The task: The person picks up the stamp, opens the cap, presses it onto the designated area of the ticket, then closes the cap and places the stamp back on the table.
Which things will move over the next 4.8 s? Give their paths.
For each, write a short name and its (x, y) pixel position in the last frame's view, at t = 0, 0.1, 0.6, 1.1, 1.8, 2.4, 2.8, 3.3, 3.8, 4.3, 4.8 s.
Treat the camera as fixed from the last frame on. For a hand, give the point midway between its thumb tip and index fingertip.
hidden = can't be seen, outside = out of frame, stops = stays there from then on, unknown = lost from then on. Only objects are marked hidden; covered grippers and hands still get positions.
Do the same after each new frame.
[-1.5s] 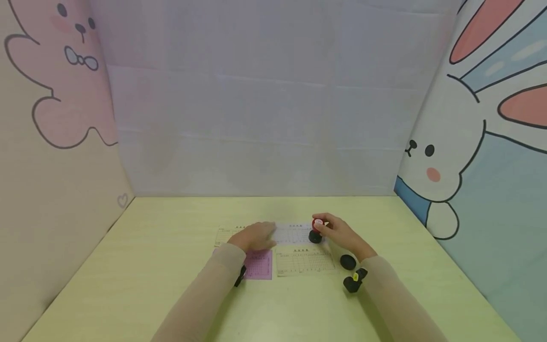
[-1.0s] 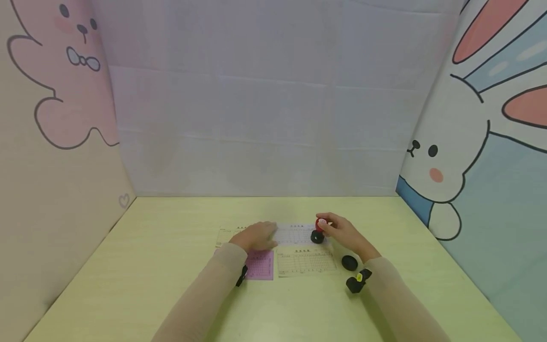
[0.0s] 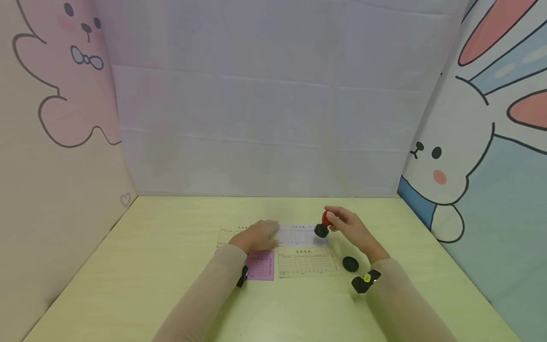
red-handled stamp: (325, 224) (324, 224) (323, 227) (320, 229) (315, 232) (305, 238) (291, 244) (275, 253) (264, 261) stops
left hand: (278, 232) (278, 232) (271, 230) (253, 235) (220, 254) (216, 263) stops
right hand: (325, 212) (325, 212) (324, 214) (320, 217) (314, 221) (303, 227) (289, 234) (271, 246) (259, 253) (257, 255) (255, 254)

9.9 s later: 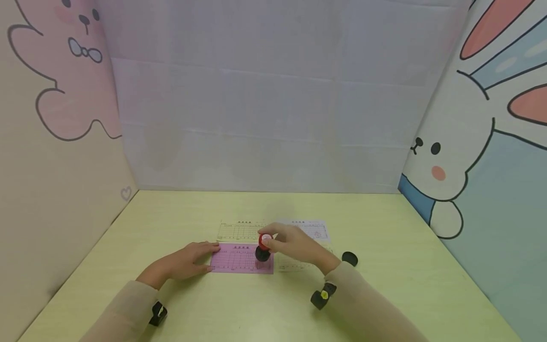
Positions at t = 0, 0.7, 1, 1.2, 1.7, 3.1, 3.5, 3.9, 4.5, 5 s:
red-handled stamp: (264, 248) (285, 240) (293, 239) (296, 237) (307, 237) (330, 244) (329, 249) (327, 253) stops
left hand: (216, 258) (214, 254) (218, 248) (226, 246) (260, 243) (282, 260) stops
right hand: (258, 239) (281, 233) (290, 231) (293, 230) (304, 229) (327, 235) (325, 240) (325, 242) stops

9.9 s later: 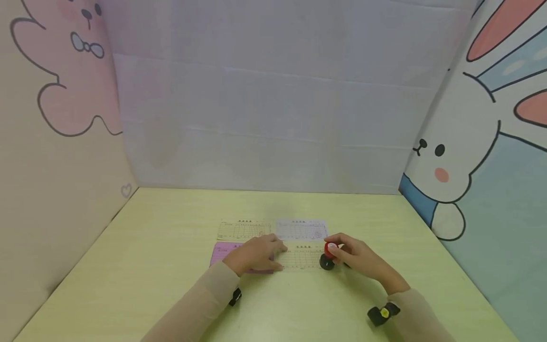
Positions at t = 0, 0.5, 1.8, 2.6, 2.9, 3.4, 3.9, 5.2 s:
red-handled stamp: (329, 256) (334, 246) (364, 249) (376, 250) (377, 250) (377, 251) (376, 251) (345, 247)
round black stamp cap: hidden (351, 261) (351, 261) (351, 261) (351, 259) (352, 258) (350, 253) (324, 247)
left hand: (283, 260) (284, 260) (324, 254) (350, 257) (352, 259) (351, 261) (350, 257) (324, 249)
right hand: (326, 245) (331, 241) (365, 236) (378, 236) (379, 236) (381, 237) (379, 238) (351, 237)

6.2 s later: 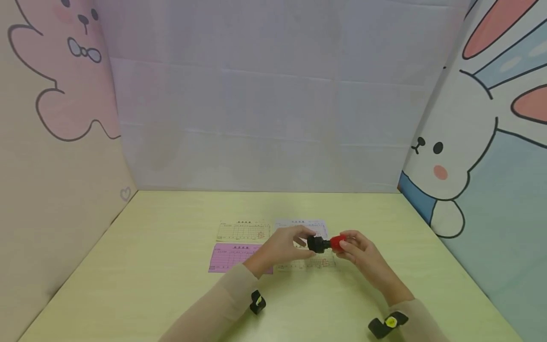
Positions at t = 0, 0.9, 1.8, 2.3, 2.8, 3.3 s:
red-handled stamp: (330, 244) (327, 245) (326, 244) (327, 244) (329, 241) (343, 241)
round black stamp cap: (312, 243) (313, 245) (312, 244) (312, 244) (315, 244) (337, 251)

